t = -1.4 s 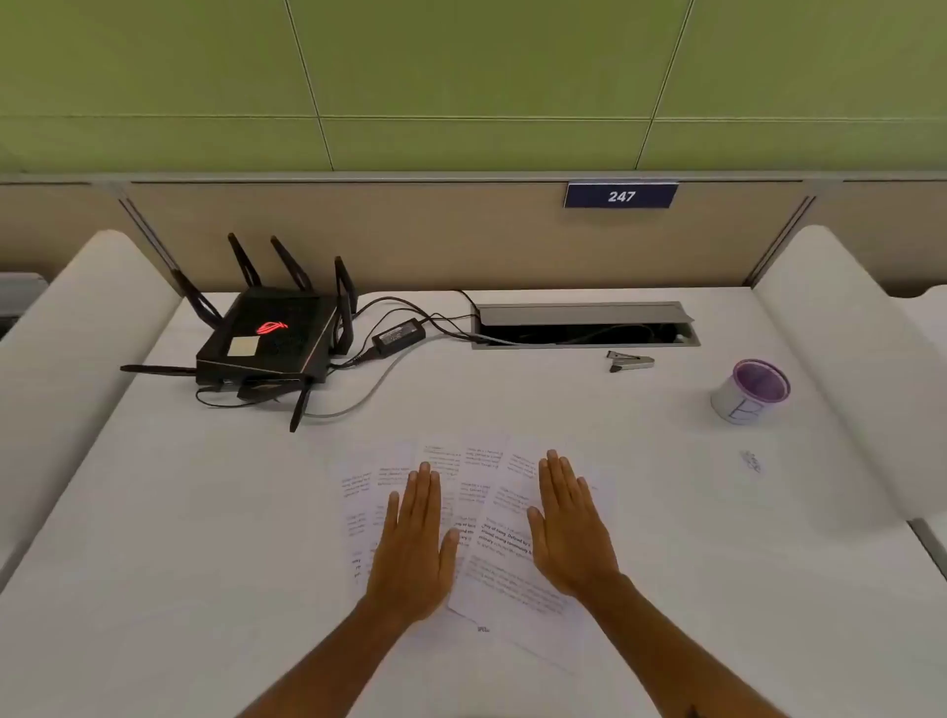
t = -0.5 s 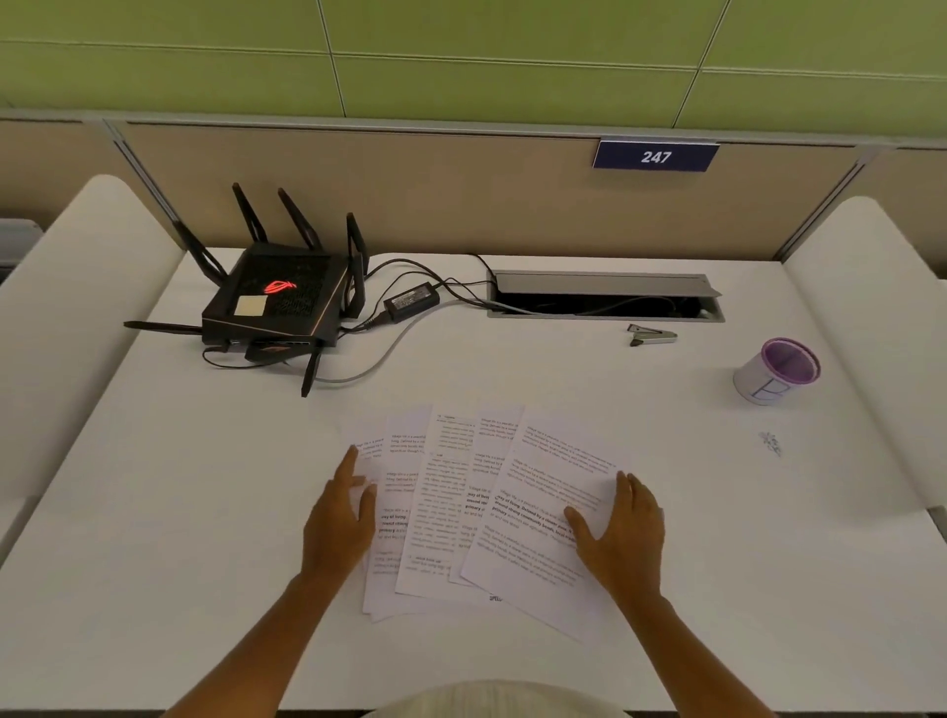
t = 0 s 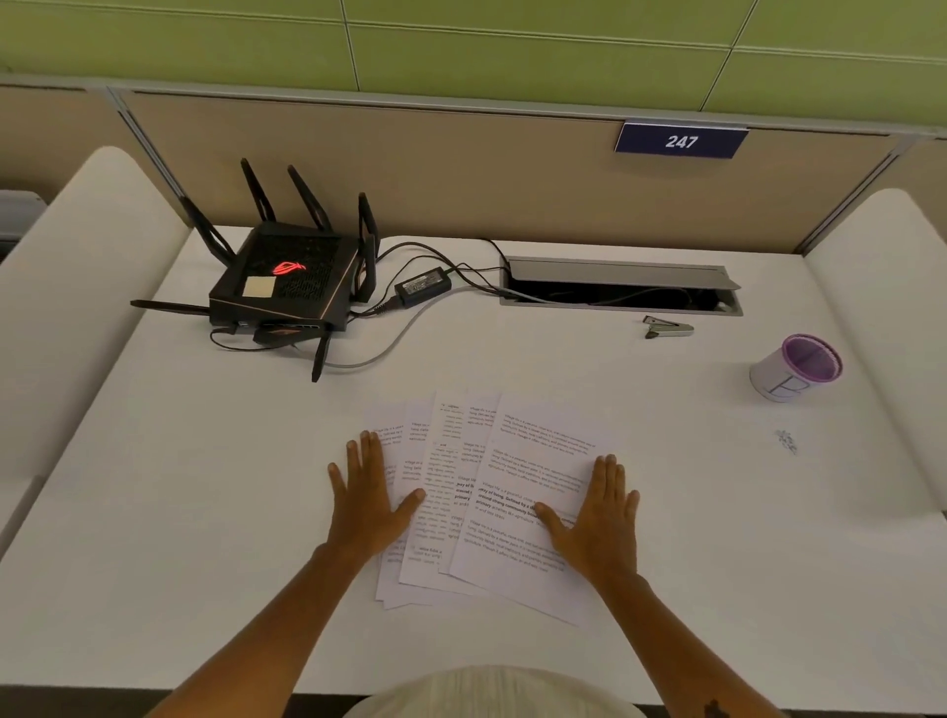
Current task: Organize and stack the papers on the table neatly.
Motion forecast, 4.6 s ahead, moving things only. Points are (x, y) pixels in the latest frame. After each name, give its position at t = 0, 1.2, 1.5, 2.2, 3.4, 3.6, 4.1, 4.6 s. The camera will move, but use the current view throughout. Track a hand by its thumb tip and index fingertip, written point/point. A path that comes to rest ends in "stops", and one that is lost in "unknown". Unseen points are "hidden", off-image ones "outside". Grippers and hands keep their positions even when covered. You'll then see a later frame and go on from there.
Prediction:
stack of printed white papers: (485, 503) (460, 500) (459, 501) (458, 497) (521, 410) (522, 421) (518, 420) (520, 427)
left hand: (424, 488)/(371, 433) (447, 470)/(384, 418) (440, 464)/(390, 408) (438, 451)/(373, 404) (469, 417)/(440, 382) (473, 427)/(439, 391) (469, 428)/(435, 396) (463, 423)/(453, 409)
right hand: (539, 503)/(605, 460) (463, 498)/(519, 441) (463, 499)/(519, 440) (463, 499)/(521, 440) (560, 426)/(576, 399) (554, 434)/(569, 407) (559, 434)/(575, 411) (574, 411)/(629, 358)

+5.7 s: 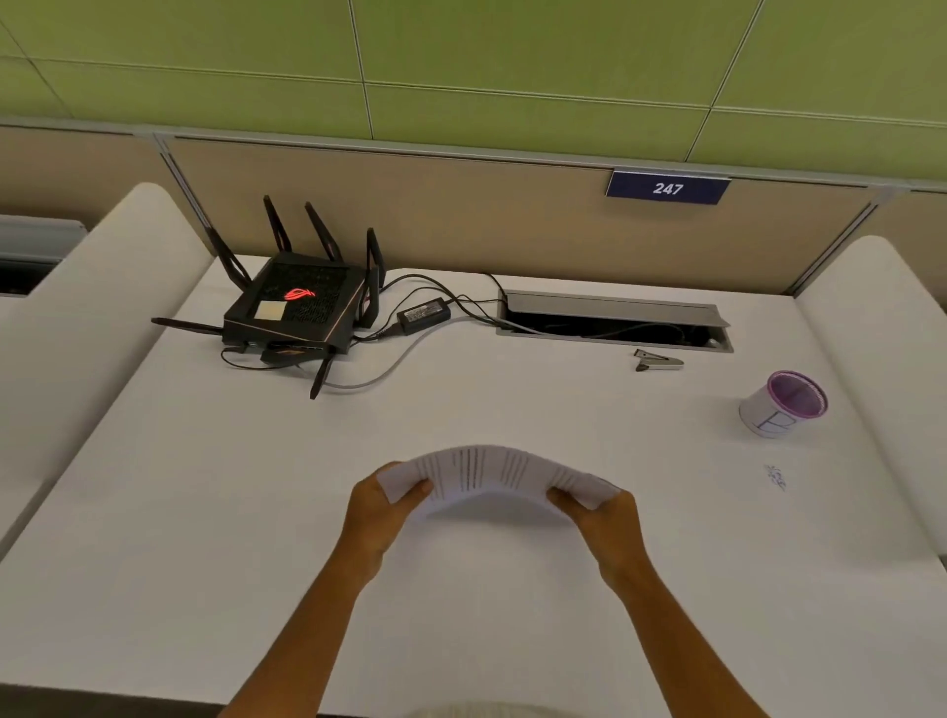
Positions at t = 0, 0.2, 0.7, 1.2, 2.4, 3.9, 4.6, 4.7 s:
stack of printed white papers: (494, 472) (499, 464) (501, 481) (500, 463) (503, 455) (497, 479) (503, 481) (509, 475)
left hand: (430, 482)/(419, 467) (429, 477)/(419, 462) (425, 469)/(418, 450) (451, 431)/(448, 405) (452, 443)/(450, 427) (416, 478)/(412, 464) (401, 481)/(397, 471) (400, 483)/(396, 474)
right hand: (552, 494)/(559, 479) (560, 487)/(572, 467) (575, 468)/(589, 443) (540, 447)/(535, 443) (549, 455)/(559, 429) (565, 494)/(573, 478) (572, 500)/(574, 491) (573, 507)/(580, 495)

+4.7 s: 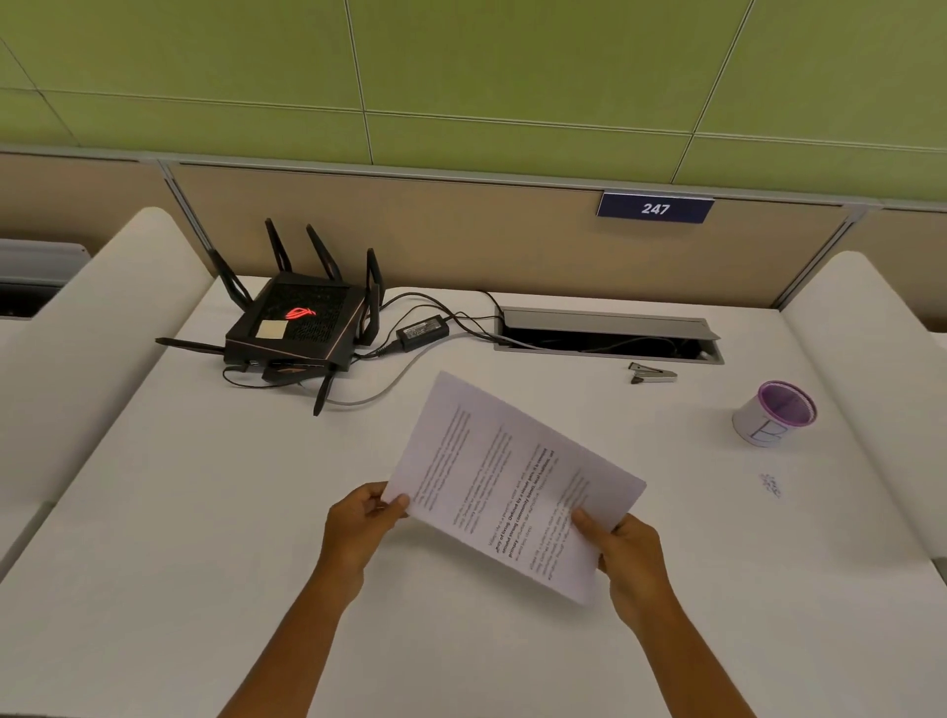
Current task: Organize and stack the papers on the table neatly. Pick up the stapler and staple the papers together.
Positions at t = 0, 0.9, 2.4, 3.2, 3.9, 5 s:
stack of printed white papers: (512, 487) (517, 490) (540, 504) (547, 505) (553, 508) (542, 578)
small metal stapler: (651, 373) (651, 373) (651, 373) (651, 373) (639, 372) (534, 440)
left hand: (405, 497)/(400, 488) (428, 457)/(435, 448) (471, 435)/(480, 431) (485, 440)/(493, 439) (494, 445)/(506, 445) (496, 474)/(505, 478)
right hand: (576, 517)/(581, 505) (554, 563)/(565, 536) (598, 464)/(586, 465) (634, 393)/(642, 358) (626, 376)/(629, 369) (518, 464)/(501, 435)

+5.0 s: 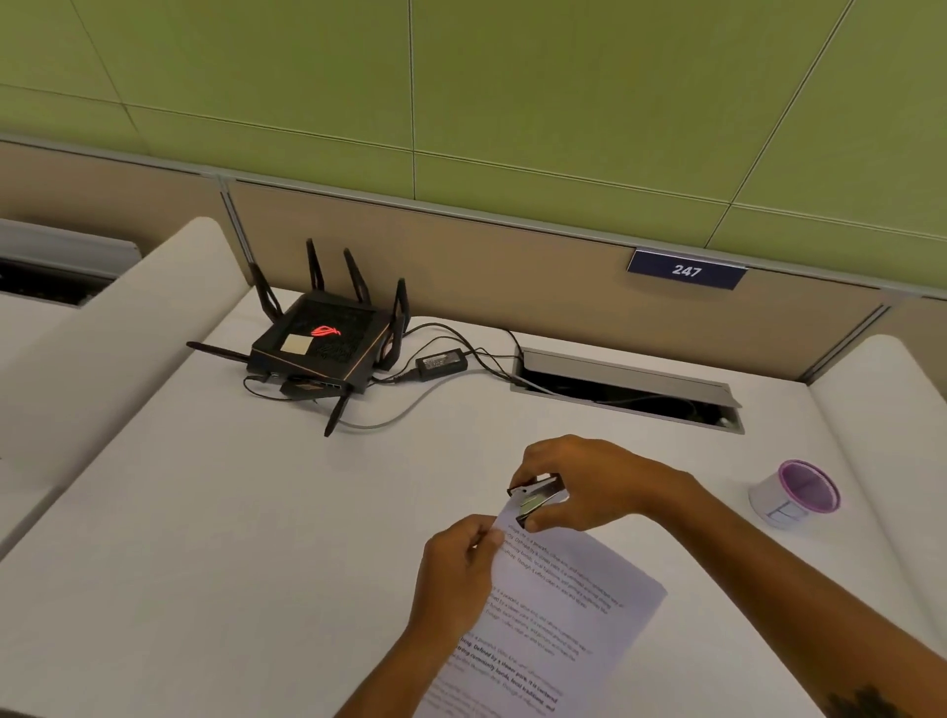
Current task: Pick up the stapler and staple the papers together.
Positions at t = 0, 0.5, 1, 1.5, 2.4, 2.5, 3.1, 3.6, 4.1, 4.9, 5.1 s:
stack of printed white papers: (533, 644) (510, 648) (495, 652) (494, 645) (500, 631) (486, 630) (488, 610) (495, 594) (517, 582) (528, 506) (522, 508)
small metal stapler: (540, 496) (531, 509) (516, 510) (522, 512) (514, 510) (512, 511) (517, 476) (558, 474) (595, 462) (554, 555) (539, 571)
left hand: (497, 525)/(506, 529) (492, 535)/(502, 536) (485, 534)/(492, 536) (521, 544)/(512, 494) (520, 526)/(515, 515) (505, 532)/(508, 513) (470, 520)/(470, 520) (462, 502)/(469, 503) (478, 497)/(485, 495) (495, 474)/(503, 449) (496, 476)/(496, 442)
right hand: (521, 519)/(507, 485) (512, 536)/(504, 502) (504, 535)/(498, 508) (512, 530)/(505, 513) (526, 513)/(522, 515) (513, 517)/(505, 516) (508, 507)/(490, 464) (544, 494)/(540, 463) (583, 481)/(577, 454) (504, 546)/(535, 521) (481, 570)/(521, 510)

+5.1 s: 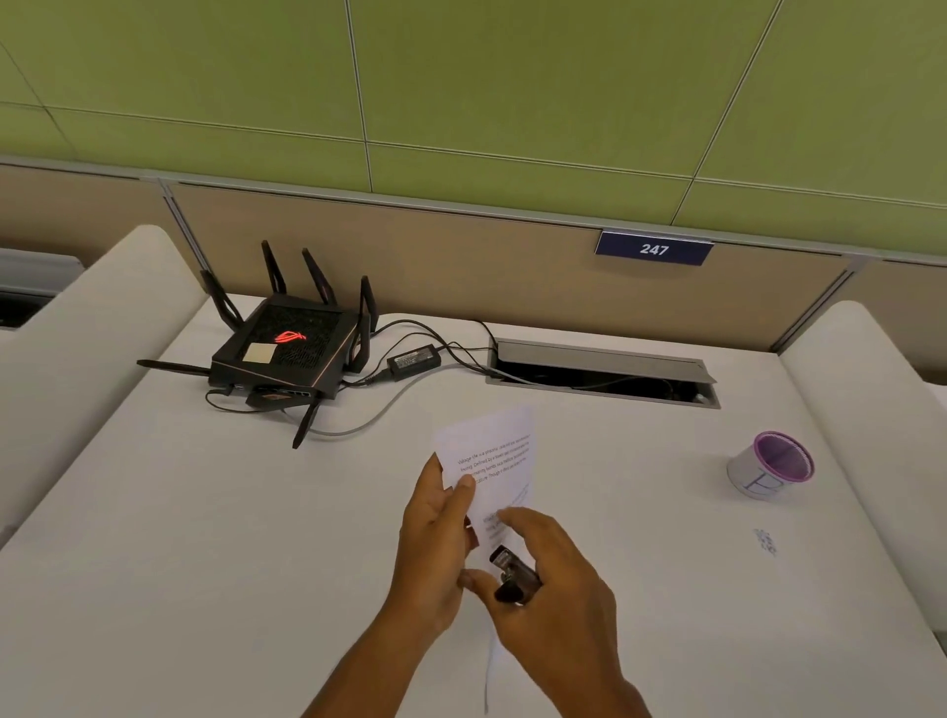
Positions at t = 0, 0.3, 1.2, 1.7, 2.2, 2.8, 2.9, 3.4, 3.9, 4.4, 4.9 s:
stack of printed white papers: (496, 511) (490, 511) (488, 557) (494, 572) (498, 600) (492, 564) (490, 551) (469, 479) (460, 451) stops
small metal stapler: (515, 576) (527, 565) (594, 541) (551, 555) (571, 562) (605, 557) (602, 549) (554, 475) (532, 446) (526, 442) (561, 435)
left hand: (467, 480)/(466, 444) (473, 487)/(459, 441) (452, 527)/(408, 474) (534, 597)/(483, 502) (451, 587)/(459, 543) (438, 552)/(442, 511) (438, 536)/(436, 498) (432, 461)/(418, 434) (425, 435)/(415, 413) (423, 436)/(411, 415) (419, 439)/(407, 420)
right hand: (455, 582)/(494, 514) (512, 567)/(517, 515) (540, 539)/(539, 527) (497, 548)/(489, 532) (527, 552)/(522, 544) (563, 552)/(562, 544) (560, 543)/(562, 539) (519, 468)/(529, 467) (502, 446)/(515, 448) (499, 441)/(511, 445) (551, 437)/(555, 428)

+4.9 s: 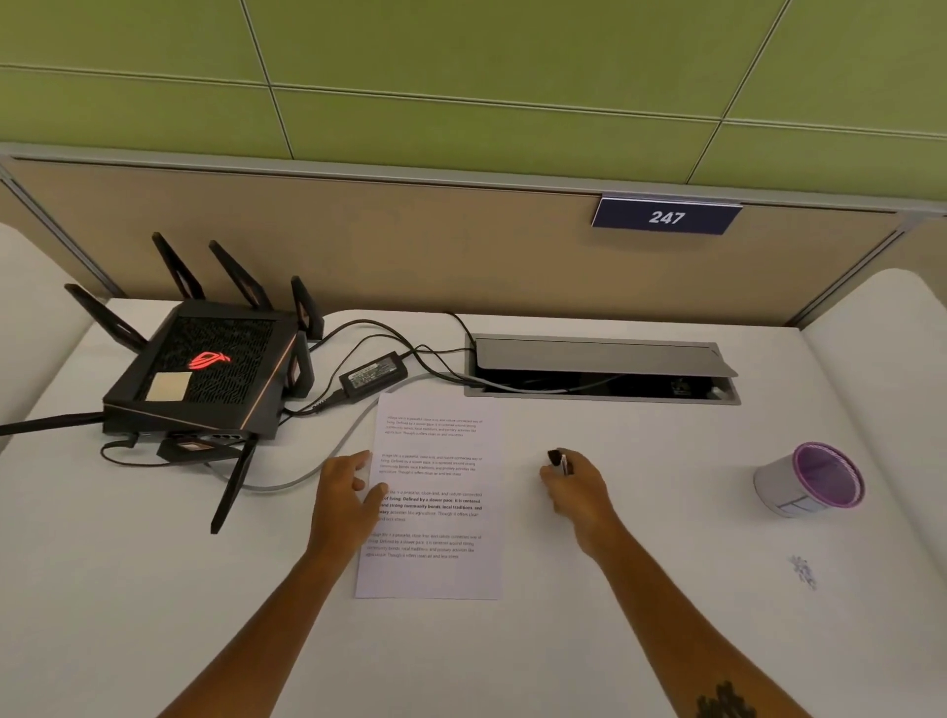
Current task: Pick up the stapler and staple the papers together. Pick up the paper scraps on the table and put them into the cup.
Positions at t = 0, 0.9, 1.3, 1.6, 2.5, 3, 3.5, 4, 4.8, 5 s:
small metal stapler: (561, 462) (615, 418) (618, 419) stops
small paper scraps: (803, 571) (803, 571) (803, 571) (803, 571) (803, 571) (803, 571) (797, 569) (791, 567) (873, 532) (878, 489)
left hand: (386, 484)/(369, 458) (385, 543)/(372, 504) (398, 542)/(369, 502) (438, 546)/(393, 494) (663, 664)/(619, 586) (652, 660)/(623, 587) stops
right hand: (549, 466)/(553, 453) (619, 429)/(607, 406) (622, 438)/(622, 400) (636, 460)/(657, 416) (816, 617)/(868, 595) (783, 587)/(823, 561) (816, 591)/(783, 551) (826, 592)/(802, 581) (879, 536)/(891, 525) (883, 491)/(892, 480)

